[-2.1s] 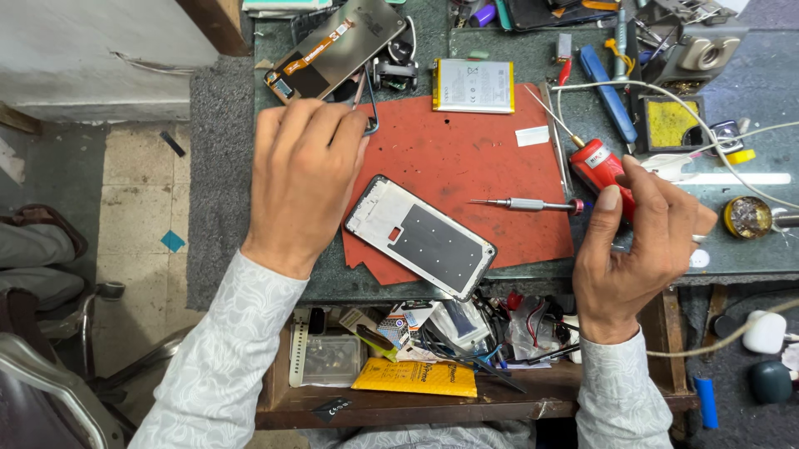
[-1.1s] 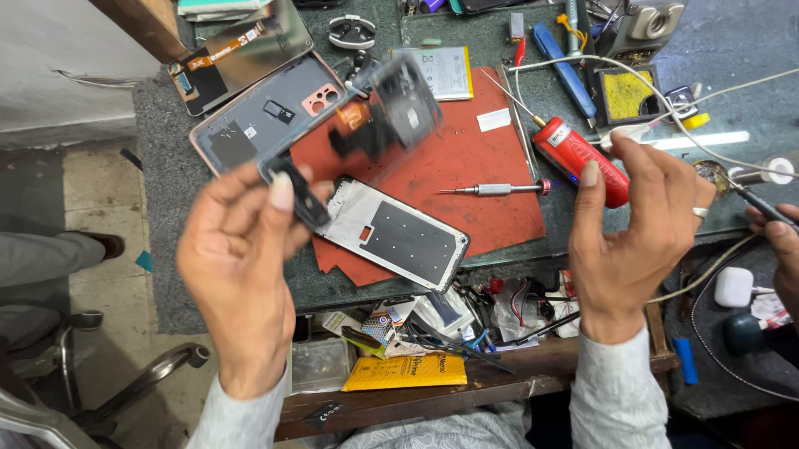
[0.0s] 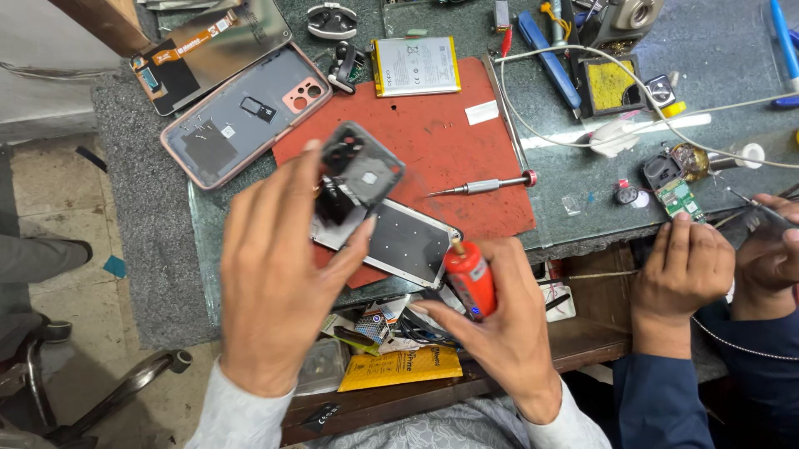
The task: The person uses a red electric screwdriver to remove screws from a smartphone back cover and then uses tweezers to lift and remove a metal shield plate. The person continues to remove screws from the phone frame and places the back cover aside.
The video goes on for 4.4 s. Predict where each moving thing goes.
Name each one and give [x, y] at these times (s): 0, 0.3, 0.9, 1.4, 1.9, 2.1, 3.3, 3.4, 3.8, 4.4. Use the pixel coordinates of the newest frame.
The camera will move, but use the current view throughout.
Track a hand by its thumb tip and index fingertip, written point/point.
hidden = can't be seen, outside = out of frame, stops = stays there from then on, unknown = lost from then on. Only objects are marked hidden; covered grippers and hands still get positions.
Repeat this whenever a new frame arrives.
dark phone mid-frame with camera cover: [343, 187] [298, 215] [343, 238] [339, 242] [341, 242] stops
red electric screwdriver: [471, 279] [468, 263] [509, 216] [472, 281] [472, 280] [468, 280] [470, 290] stops
silver and black phone chassis plate: [390, 237] [388, 227] [430, 151] [441, 153] stops
silver precision screwdriver with red cap: [483, 186] [483, 186] [509, 126] [518, 126] stops
left hand: [366, 226]/[310, 143] [316, 266]/[253, 192] [377, 275]/[344, 201] [388, 258]/[421, 196] [392, 259]/[419, 209] [387, 260]/[421, 208] [395, 266]/[428, 217] [394, 269]/[427, 219] [395, 276]/[425, 222] [395, 271]/[421, 228]
right hand: [421, 306]/[462, 251] [425, 280]/[462, 236] [477, 219]/[509, 186] [450, 283]/[475, 249] [449, 286]/[475, 248] [445, 285]/[472, 246] [448, 296]/[473, 255] [448, 298]/[475, 256] [446, 304]/[472, 261] [450, 304]/[471, 259]

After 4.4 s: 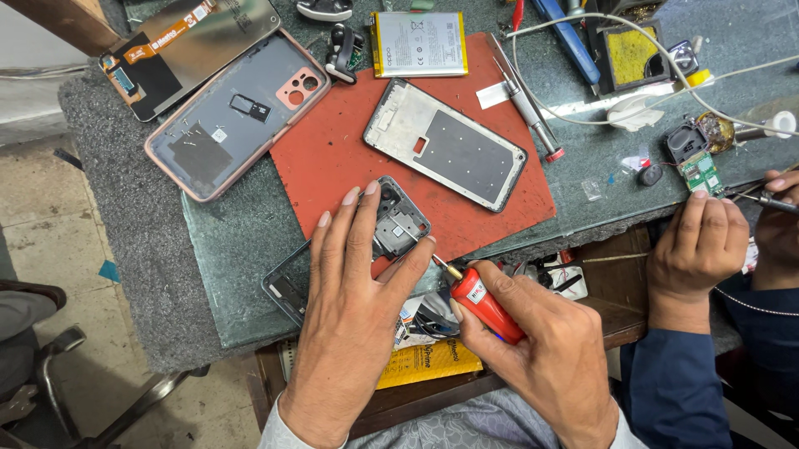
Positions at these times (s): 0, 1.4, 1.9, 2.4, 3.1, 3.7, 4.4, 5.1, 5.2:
dark phone mid-frame with camera cover: [346, 256] [319, 245] stops
red electric screwdriver: [487, 304] [497, 283] [511, 278] [508, 277] [493, 276] [481, 276] [488, 279] [496, 288] [501, 319]
left hand: [402, 283]/[427, 234] [397, 303]/[396, 248] [389, 297]/[399, 244] [391, 299]/[407, 244] [388, 309]/[405, 242] [389, 308]/[407, 243] [389, 306]/[407, 243] [392, 301]/[365, 258] [371, 320]/[344, 294]
right hand: [462, 313]/[482, 263] [479, 301]/[474, 247] [494, 299]/[486, 241] [492, 297]/[484, 238] [475, 293]/[468, 236] [464, 299]/[458, 240] [469, 305]/[464, 243] [478, 304]/[475, 248] [480, 336]/[467, 279]

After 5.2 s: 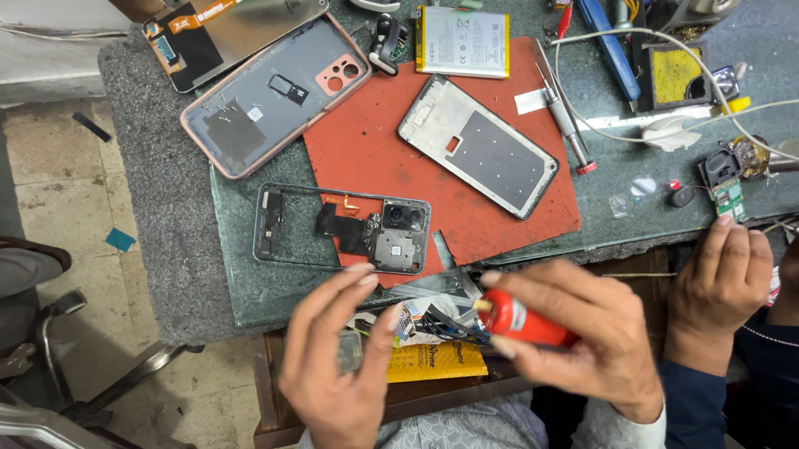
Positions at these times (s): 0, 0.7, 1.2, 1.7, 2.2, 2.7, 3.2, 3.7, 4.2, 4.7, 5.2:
red electric screwdriver: [524, 321] [482, 356] [493, 356] [526, 300] [524, 309] [524, 309] [520, 308] [523, 297] [538, 276] [536, 268] [519, 305]
left hand: [392, 309]/[369, 280] [343, 339]/[342, 323] [168, 368]/[148, 374] [357, 294]/[338, 257] [422, 272]/[452, 216] [423, 271]/[454, 219] [426, 272]/[454, 223] [423, 273]/[454, 221] [417, 274]/[455, 220] [412, 286]/[449, 228] [399, 304]/[427, 249]
right hand: [500, 335]/[495, 277] [457, 381]/[451, 310] [464, 373]/[467, 310] [495, 303]/[513, 255] [498, 313]/[521, 260] [496, 312]/[520, 259] [492, 313]/[515, 260] [494, 306]/[514, 253] [511, 288]/[522, 241] [511, 287]/[511, 232] [493, 319]/[496, 260]

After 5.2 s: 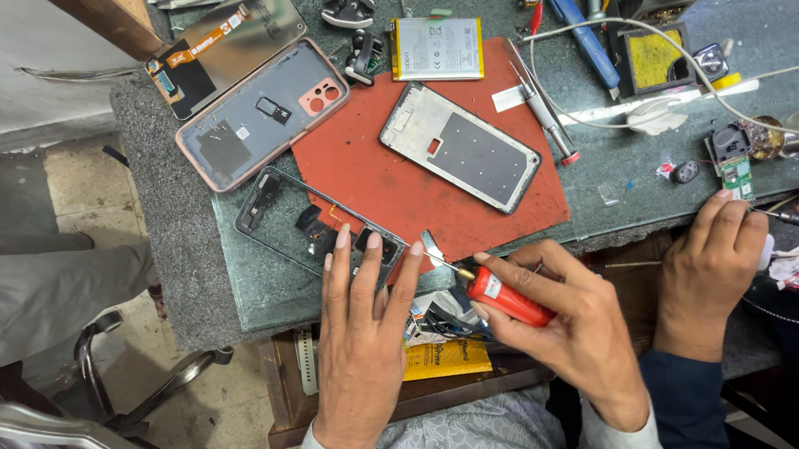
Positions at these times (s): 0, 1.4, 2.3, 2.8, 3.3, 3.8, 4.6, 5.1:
red electric screwdriver: [509, 297] [492, 302] [485, 299] [486, 295] [493, 299] [492, 304] [499, 303] [500, 305]
right hand: [485, 312]/[484, 253] [467, 313]/[472, 259] [458, 312]/[467, 259] [462, 305]/[473, 259] [468, 306]/[479, 259] [469, 312]/[479, 265] [474, 314]/[486, 265] [473, 316]/[485, 267]

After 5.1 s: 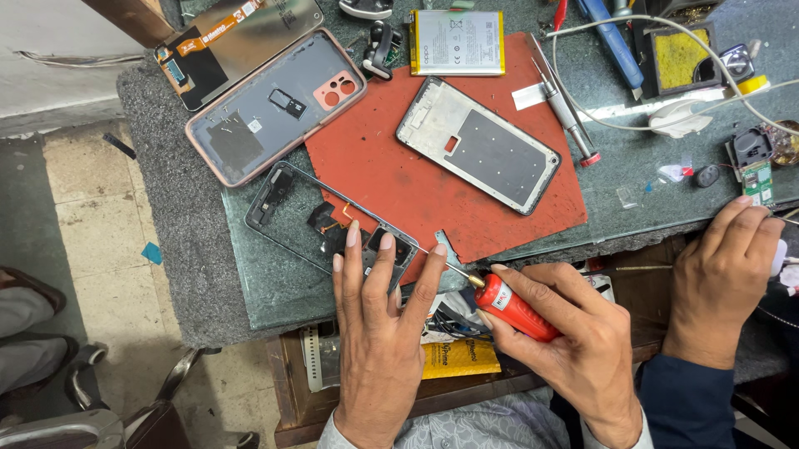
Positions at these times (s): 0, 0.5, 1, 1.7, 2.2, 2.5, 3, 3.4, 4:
red electric screwdriver: [516, 308] [515, 310] [514, 309] [506, 303] [486, 304] [480, 302] [478, 302] [473, 296] [467, 295]
right hand: [488, 318]/[501, 269] [488, 318]/[502, 269] [489, 318]/[501, 270] [482, 312]/[494, 264] [461, 310]/[475, 261] [456, 308]/[470, 261] [452, 306]/[467, 260] [448, 305]/[462, 257] [443, 306]/[456, 255]

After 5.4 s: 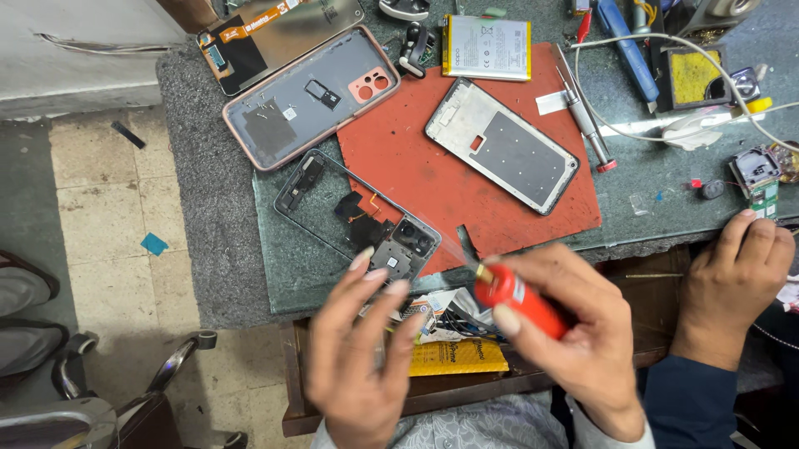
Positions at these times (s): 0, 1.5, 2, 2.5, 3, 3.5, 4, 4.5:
dark phone mid-frame with camera cover: [357, 218] [368, 217] [363, 228] [415, 221] [406, 200] [406, 207] [398, 202] [399, 197]
red electric screwdriver: [521, 302] [526, 340] [531, 336] [552, 324] [557, 314] [563, 310] [575, 307] [513, 245]
left hand: [413, 310]/[394, 277] [359, 304]/[355, 210] [368, 276]/[401, 195] [389, 230]/[383, 220] [362, 215]/[368, 211] [400, 256]/[391, 226] [460, 279]/[465, 226] [432, 232]/[423, 174]
right hand: [495, 312]/[497, 264] [514, 345]/[510, 306] [523, 340]/[520, 301] [547, 328]/[540, 287] [542, 312]/[543, 275] [536, 307]/[549, 267] [542, 305]/[559, 260] [485, 249]/[498, 203]

